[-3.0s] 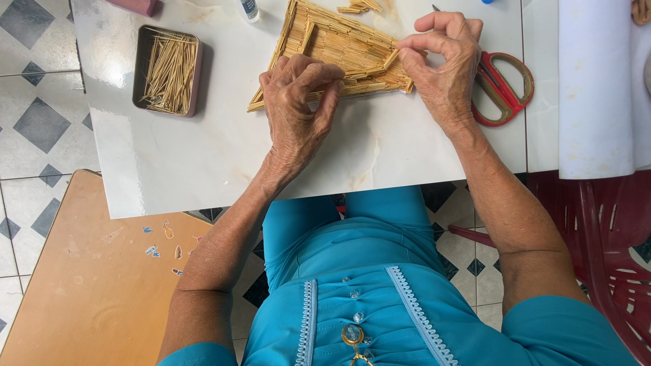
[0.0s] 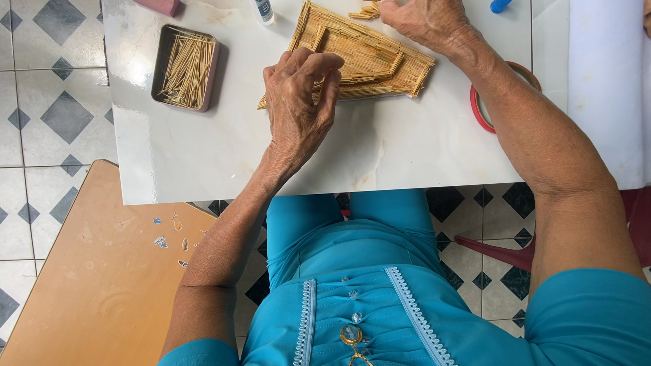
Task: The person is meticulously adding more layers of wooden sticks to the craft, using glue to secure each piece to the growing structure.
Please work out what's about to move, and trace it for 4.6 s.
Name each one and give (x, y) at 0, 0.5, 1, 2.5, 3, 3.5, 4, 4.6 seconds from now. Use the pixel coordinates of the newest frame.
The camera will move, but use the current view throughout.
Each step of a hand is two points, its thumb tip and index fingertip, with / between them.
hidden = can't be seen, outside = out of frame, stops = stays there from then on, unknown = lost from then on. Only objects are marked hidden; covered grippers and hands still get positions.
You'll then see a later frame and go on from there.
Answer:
short wooden stick piece: hidden hidden (396, 18) hidden hidden hidden (369, 127) (366, 135)

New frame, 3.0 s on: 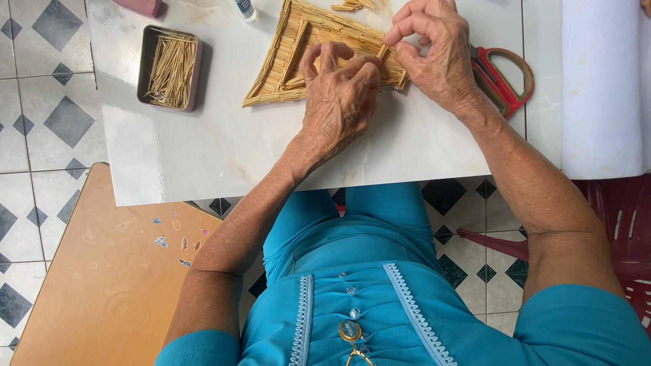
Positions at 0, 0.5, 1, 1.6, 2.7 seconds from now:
left hand: (363, 84)/(368, 87) (344, 88)/(346, 90) (335, 122)/(338, 124) (333, 124)/(347, 127) (322, 132)/(332, 120)
right hand: (406, 46)/(389, 45) (411, 51)/(390, 50) (355, 110)/(359, 98) (349, 114)/(352, 119) (356, 13)/outside

